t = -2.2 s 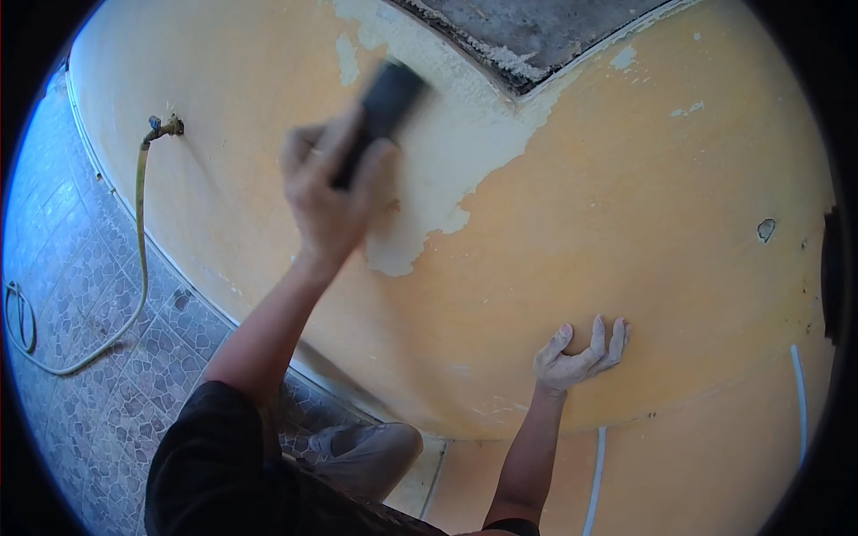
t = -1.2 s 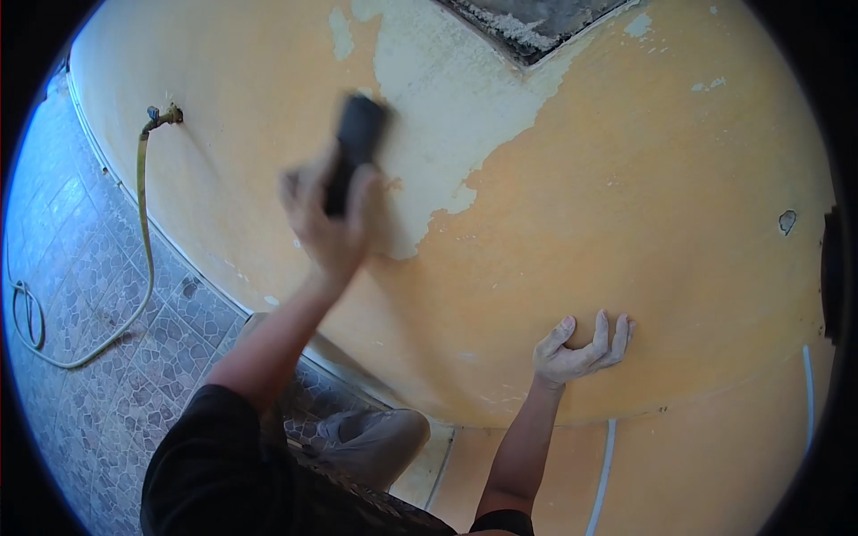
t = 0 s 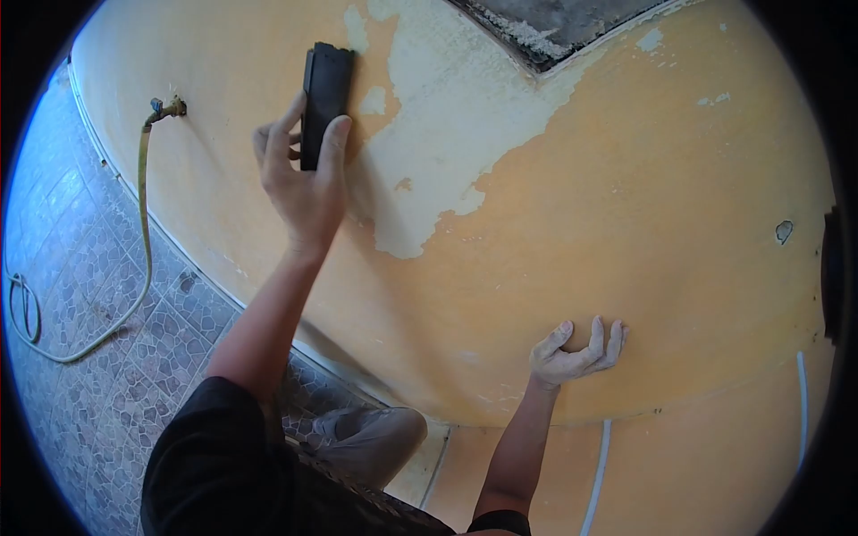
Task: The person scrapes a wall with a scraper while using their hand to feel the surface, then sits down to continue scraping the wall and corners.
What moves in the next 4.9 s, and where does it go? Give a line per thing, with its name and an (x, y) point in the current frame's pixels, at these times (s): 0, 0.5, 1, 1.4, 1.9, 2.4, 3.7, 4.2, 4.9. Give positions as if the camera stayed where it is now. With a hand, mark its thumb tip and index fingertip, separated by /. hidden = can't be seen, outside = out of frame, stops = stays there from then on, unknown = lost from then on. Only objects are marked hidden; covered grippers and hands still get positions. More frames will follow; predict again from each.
long black scraper block: (324, 114) (391, 176) (427, 247) (451, 215) (465, 210) (427, 266) (392, 255) (378, 218) (416, 274)
left hand: (359, 139)/(327, 109) (397, 195)/(382, 169) (418, 243)/(422, 218) (439, 216)/(443, 191) (461, 211)/(484, 175) (427, 274)/(442, 248) (388, 259)/(386, 232) (377, 235)/(364, 201) (403, 268)/(413, 252)
right hand: (572, 322)/(602, 317) (570, 322)/(601, 318) (569, 323)/(599, 318) (568, 324)/(598, 319) (566, 324)/(595, 321) (567, 325)/(595, 323) (556, 331)/(584, 328) (554, 333)/(580, 331) (546, 334)/(574, 332)

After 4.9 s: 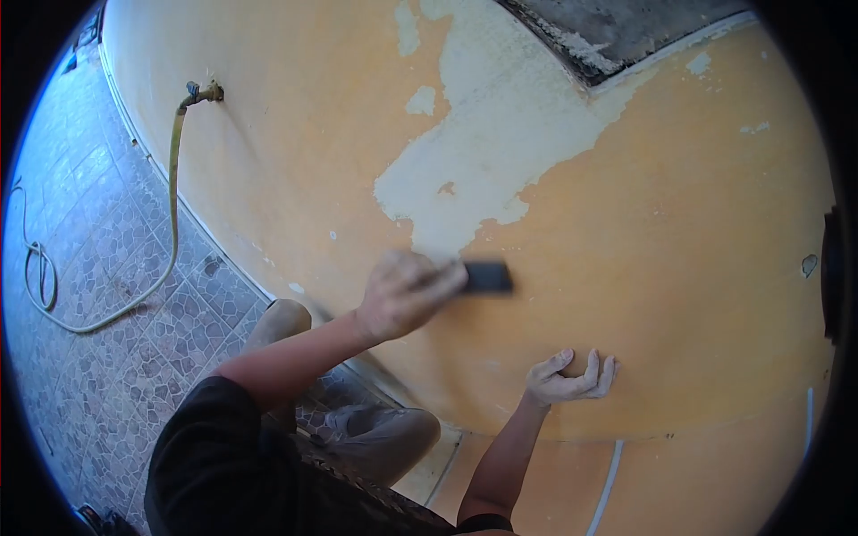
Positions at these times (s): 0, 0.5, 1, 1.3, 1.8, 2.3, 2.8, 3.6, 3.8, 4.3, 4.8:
long black scraper block: (449, 279) (443, 270) (391, 366) (368, 392) (337, 421) (365, 422) (387, 410) (397, 415) (410, 401) (396, 401) (462, 436)
left hand: (436, 272)/(449, 256) (445, 289)/(447, 256) (378, 350)/(404, 349) (353, 377)/(382, 368) (328, 395)/(356, 378) (334, 442)/(351, 414) (365, 418)/(375, 403) (376, 404)/(390, 416) (372, 392)/(376, 391) (422, 367)/(421, 349) (410, 329)/(415, 302)
right hand: (572, 349)/(599, 350) (567, 351)/(595, 351) (423, 380)/(428, 347) (391, 403)/(391, 365) (352, 436)/(363, 412) (387, 433)/(393, 411) (387, 432)/(406, 418) (386, 415)/(428, 406) (388, 410)/(428, 395) (402, 413)/(385, 396) (472, 450)/(457, 429)

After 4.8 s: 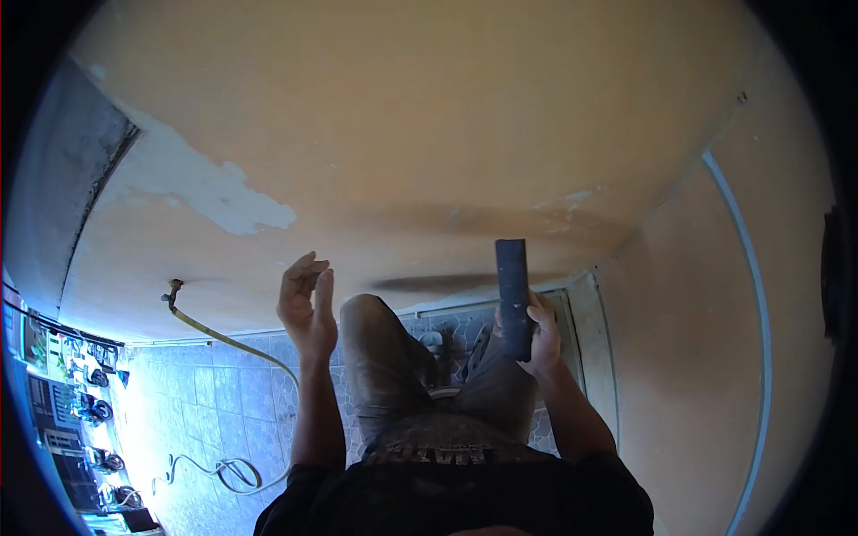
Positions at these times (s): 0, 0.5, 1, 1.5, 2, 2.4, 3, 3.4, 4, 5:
long black scraper block: (513, 299) (540, 249) (481, 77) hidden hidden hidden hidden (229, 13) outside (426, 193)
left hand: (325, 273)/(314, 254) (182, 140)/(121, 135) (177, 121)/(119, 118) (172, 124)/(121, 118) (170, 128)/(119, 120) unknown
right hand: (533, 305)/(507, 294) (562, 254)/(533, 242) (451, 128)/(523, 47) unknown

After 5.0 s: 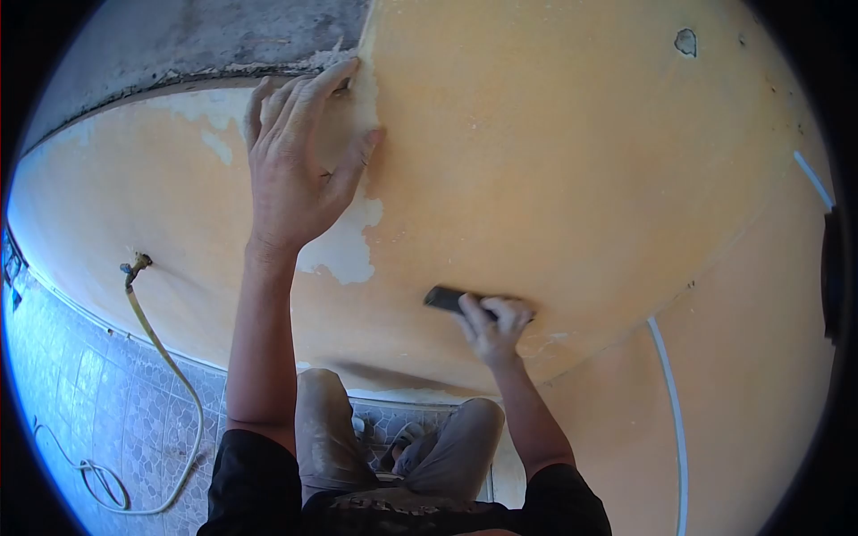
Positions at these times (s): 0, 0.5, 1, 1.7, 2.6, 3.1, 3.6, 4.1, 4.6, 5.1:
long black scraper block: (479, 307) (463, 309) (451, 310) (535, 279) (529, 317) (542, 322) (543, 328) (547, 324) (561, 307) (544, 326)
left hand: (371, 127)/(352, 63) (374, 127)/(352, 64) (374, 126)/(352, 63) (371, 128)/(354, 67) (363, 125)/(343, 64) (402, 122)/(373, 60) (405, 140)/(383, 73) (370, 120)/(342, 65) (371, 125)/(345, 72) (389, 122)/(357, 67)
right hand: (461, 309)/(471, 294) (448, 312)/(459, 296) (441, 314)/(444, 305) (522, 280)/(548, 267) (512, 316)/(538, 304) (538, 320)/(561, 318) (545, 326)/(563, 325) (541, 318)/(559, 317) (551, 301)/(576, 301) (559, 322)/(571, 327)

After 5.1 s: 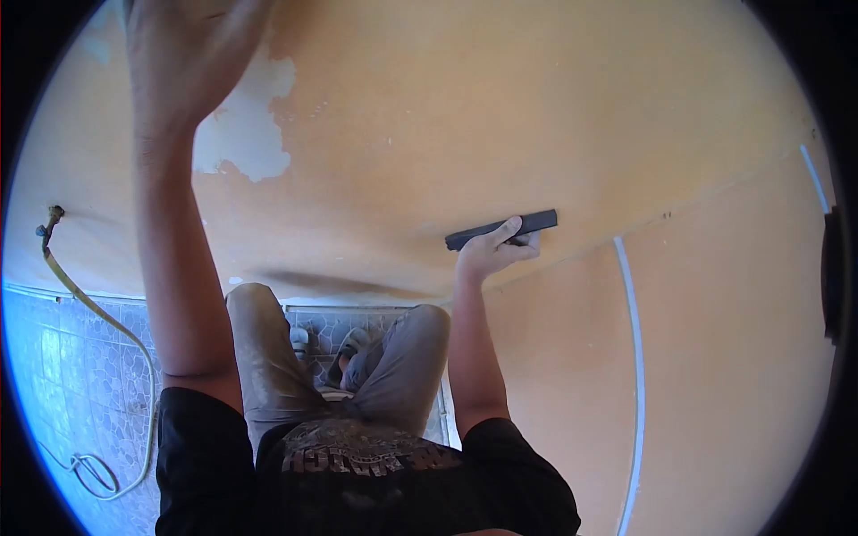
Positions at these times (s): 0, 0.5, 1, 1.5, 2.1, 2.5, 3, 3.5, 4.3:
long black scraper block: (501, 229) (502, 229) (481, 236) (494, 258) (469, 254) (498, 253) (481, 253) (477, 250) (464, 257)
right hand: (520, 227)/(532, 233) (512, 224)/(526, 227) (473, 234)/(499, 235) (490, 252)/(507, 258) (461, 251)/(488, 252) (512, 259)/(521, 261) (486, 254)/(495, 257) (464, 247)/(495, 250) (458, 255)/(474, 254)

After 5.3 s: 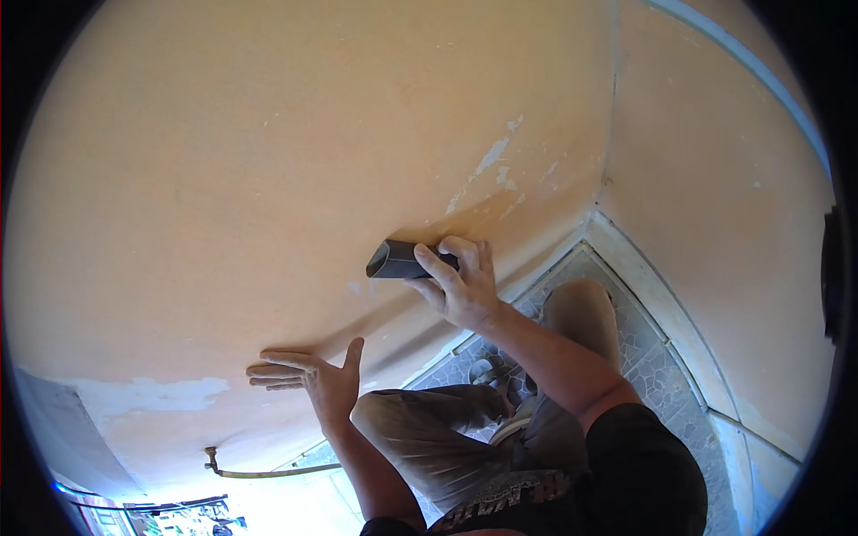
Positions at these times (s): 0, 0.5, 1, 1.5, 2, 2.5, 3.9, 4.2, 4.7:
long black scraper block: (421, 261) (457, 216) (540, 179) (555, 178) (554, 178) (556, 179) (546, 173) (432, 253) (437, 246)
left hand: (362, 340)/(268, 352) (362, 351)/(275, 357) (369, 347)/(278, 354) (366, 344)/(268, 355) (361, 350)/(272, 354) (331, 359)/(240, 356) (337, 352)/(242, 360) (339, 351)/(246, 359) (347, 355)/(258, 357)
right hand: (423, 264)/(444, 223) (462, 223)/(475, 189) (535, 173)/(550, 161) (560, 164)/(565, 161) (564, 158)/(578, 157) (552, 166)/(570, 157) (546, 163)/(573, 150) (434, 253)/(458, 221) (437, 254)/(464, 214)

